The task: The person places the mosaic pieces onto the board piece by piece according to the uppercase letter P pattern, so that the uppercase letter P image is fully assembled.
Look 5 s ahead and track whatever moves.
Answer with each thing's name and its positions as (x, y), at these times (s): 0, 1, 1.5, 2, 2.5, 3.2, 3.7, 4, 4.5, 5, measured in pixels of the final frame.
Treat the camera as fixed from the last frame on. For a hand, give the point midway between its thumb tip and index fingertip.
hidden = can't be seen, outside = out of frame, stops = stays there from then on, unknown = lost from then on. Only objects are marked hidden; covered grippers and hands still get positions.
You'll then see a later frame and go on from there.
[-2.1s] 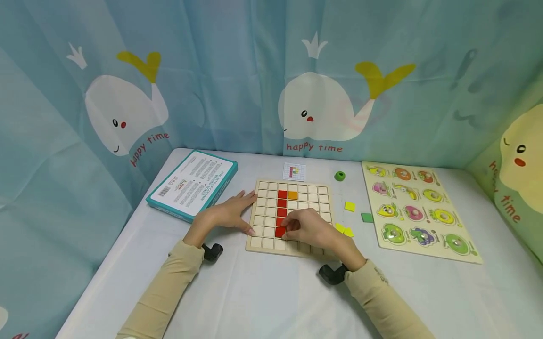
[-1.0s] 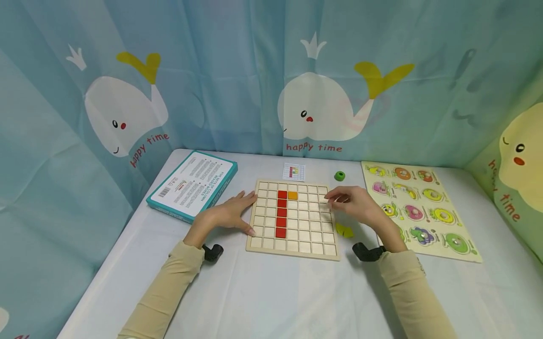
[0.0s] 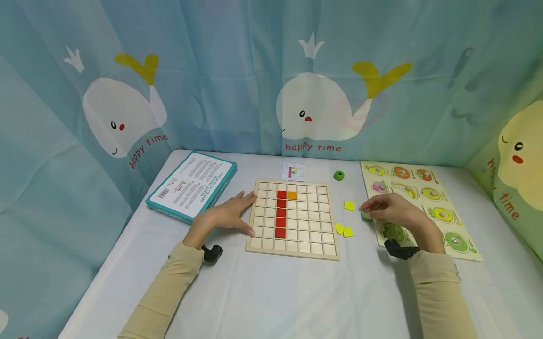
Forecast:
green square tile: (366, 217) (365, 216) (349, 207) (324, 206) (311, 205) (297, 206) (293, 210) stops
right hand: (374, 212) (372, 216) (359, 207) (337, 206) (325, 205) (309, 205) (304, 210) (303, 214) (308, 209) (328, 197)

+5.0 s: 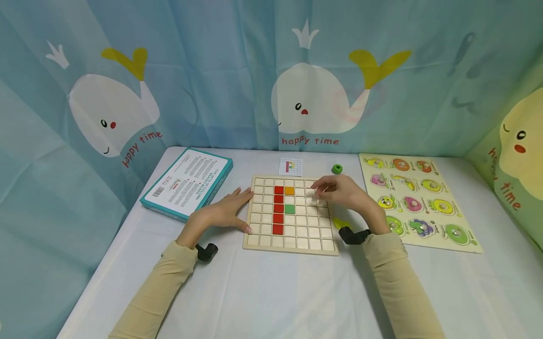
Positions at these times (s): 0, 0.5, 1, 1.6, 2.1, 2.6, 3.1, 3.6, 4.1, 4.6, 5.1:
yellow quarter-circle tile: (338, 223) (338, 223) (338, 223) (338, 223) (337, 221) (337, 220) (330, 199) (319, 198) (308, 208) (301, 210) (300, 209)
right hand: (325, 193) (342, 191) (340, 207) (346, 220) (346, 223) (348, 222) (341, 203) (328, 200) (320, 206) (315, 208) (314, 207)

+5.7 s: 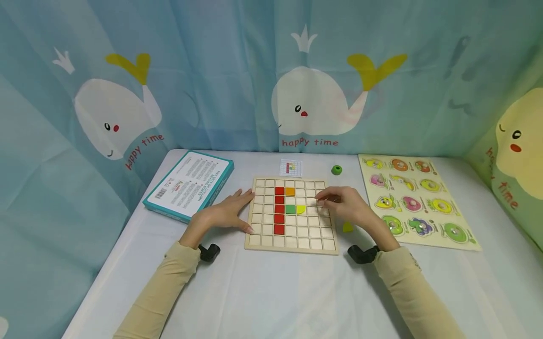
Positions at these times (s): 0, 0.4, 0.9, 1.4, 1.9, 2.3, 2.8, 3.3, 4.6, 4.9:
yellow square tile: (348, 199) (348, 200) (347, 200) (348, 199) (348, 200) (345, 202) (334, 199) (313, 197) (302, 202) (301, 201)
right hand: (330, 202) (347, 200) (358, 201) (360, 200) (360, 201) (357, 203) (345, 196) (327, 196) (319, 200) (332, 204)

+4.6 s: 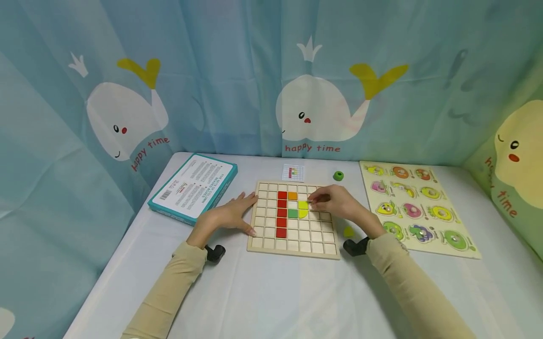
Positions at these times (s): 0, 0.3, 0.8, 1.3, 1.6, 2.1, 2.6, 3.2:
yellow quarter-circle tile: (349, 232) (349, 232) (349, 232) (347, 229) (349, 228) (342, 215) (328, 203) (305, 195)
right hand: (321, 204) (334, 208) (355, 223) (358, 230) (359, 231) (351, 217) (339, 204) (318, 193)

